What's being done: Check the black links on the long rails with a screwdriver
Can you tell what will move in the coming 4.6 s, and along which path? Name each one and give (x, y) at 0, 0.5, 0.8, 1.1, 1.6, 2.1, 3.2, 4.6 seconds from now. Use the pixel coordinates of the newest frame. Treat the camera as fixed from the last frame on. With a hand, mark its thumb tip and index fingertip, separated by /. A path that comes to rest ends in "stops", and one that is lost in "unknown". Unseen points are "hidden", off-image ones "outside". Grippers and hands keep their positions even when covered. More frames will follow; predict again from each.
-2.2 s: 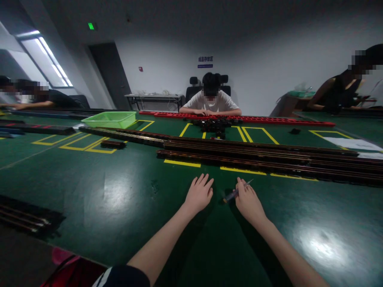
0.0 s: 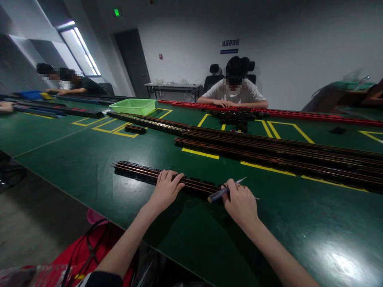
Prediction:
clear-handled screwdriver: (224, 191) (256, 188) (280, 183) (278, 177) (286, 174) (301, 174) (298, 181) (230, 159)
rail section with black links and metal rods: (178, 182) (209, 175) (236, 174) (255, 173) (265, 166) (273, 164) (265, 153) (248, 150)
left hand: (182, 182)/(184, 176) (214, 177)/(213, 171) (242, 175)/(238, 169) (260, 174)/(255, 168) (254, 170)/(257, 165) (208, 155)/(204, 149) (199, 154)/(203, 154) (201, 152)/(203, 160)
right hand: (223, 187)/(224, 191) (256, 186)/(256, 189) (282, 184)/(280, 183) (277, 176)/(275, 174) (283, 172)/(281, 171) (296, 175)/(296, 173) (283, 169)/(276, 164) (217, 155)/(214, 158)

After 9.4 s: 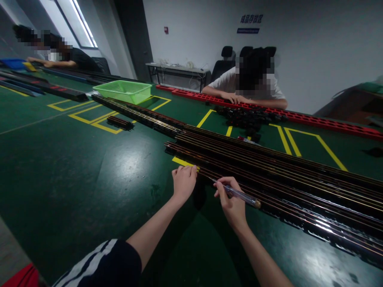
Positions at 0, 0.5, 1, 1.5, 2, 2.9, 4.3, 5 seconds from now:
clear-handled screwdriver: (237, 193) (243, 195) (250, 200) stops
rail section with black links and metal rods: (270, 206) (270, 207) (272, 208) (270, 206) (270, 206) (279, 210) stops
left hand: (194, 166)/(196, 178) (192, 166)/(193, 170) (202, 176)/(210, 167) stops
right hand: (217, 181)/(217, 183) (222, 184)/(223, 185) (230, 189)/(229, 190) stops

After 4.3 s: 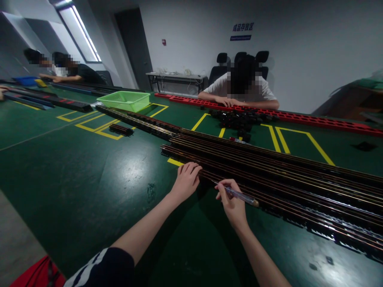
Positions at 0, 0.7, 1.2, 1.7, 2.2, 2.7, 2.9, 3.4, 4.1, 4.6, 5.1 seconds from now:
clear-handled screwdriver: (236, 194) (236, 194) (236, 193) (242, 194) (243, 192) (248, 192) stops
right hand: (218, 183)/(219, 185) (218, 183)/(219, 185) (218, 183)/(218, 183) (222, 182)/(222, 184) (223, 182)/(223, 184) (228, 182)/(227, 185) stops

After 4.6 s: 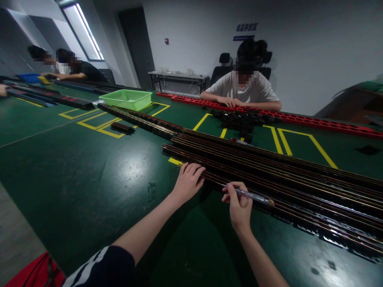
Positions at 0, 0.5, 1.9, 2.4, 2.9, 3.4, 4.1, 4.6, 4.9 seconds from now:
rail section with black links and metal rods: (262, 206) (257, 204) (247, 197) (247, 197) (247, 197) (247, 197) (247, 197) (242, 194) (239, 192)
left hand: (202, 178)/(205, 169) (199, 176)/(205, 169) (194, 175)/(202, 167) (202, 180)/(205, 168) (202, 178)/(204, 169) (202, 178)/(203, 167) (202, 178)/(203, 168) (199, 175)/(202, 166) (196, 175)/(201, 166)

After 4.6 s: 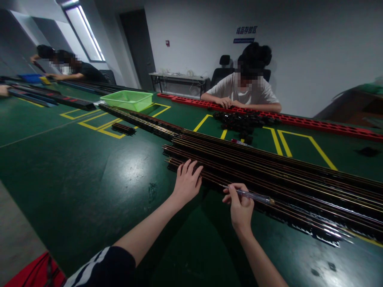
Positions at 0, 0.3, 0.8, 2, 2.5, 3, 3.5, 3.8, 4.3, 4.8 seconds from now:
rail section with black links and metal rods: (242, 195) (239, 194) (237, 192) (237, 192) (234, 191) stops
left hand: (200, 176)/(203, 167) (197, 176)/(201, 167) (194, 175)/(200, 166) (193, 175)/(199, 166) (191, 175)/(198, 165) (191, 175)/(198, 165) (190, 175)/(199, 166) (195, 177)/(203, 168) (201, 179)/(205, 169) (204, 181)/(204, 169)

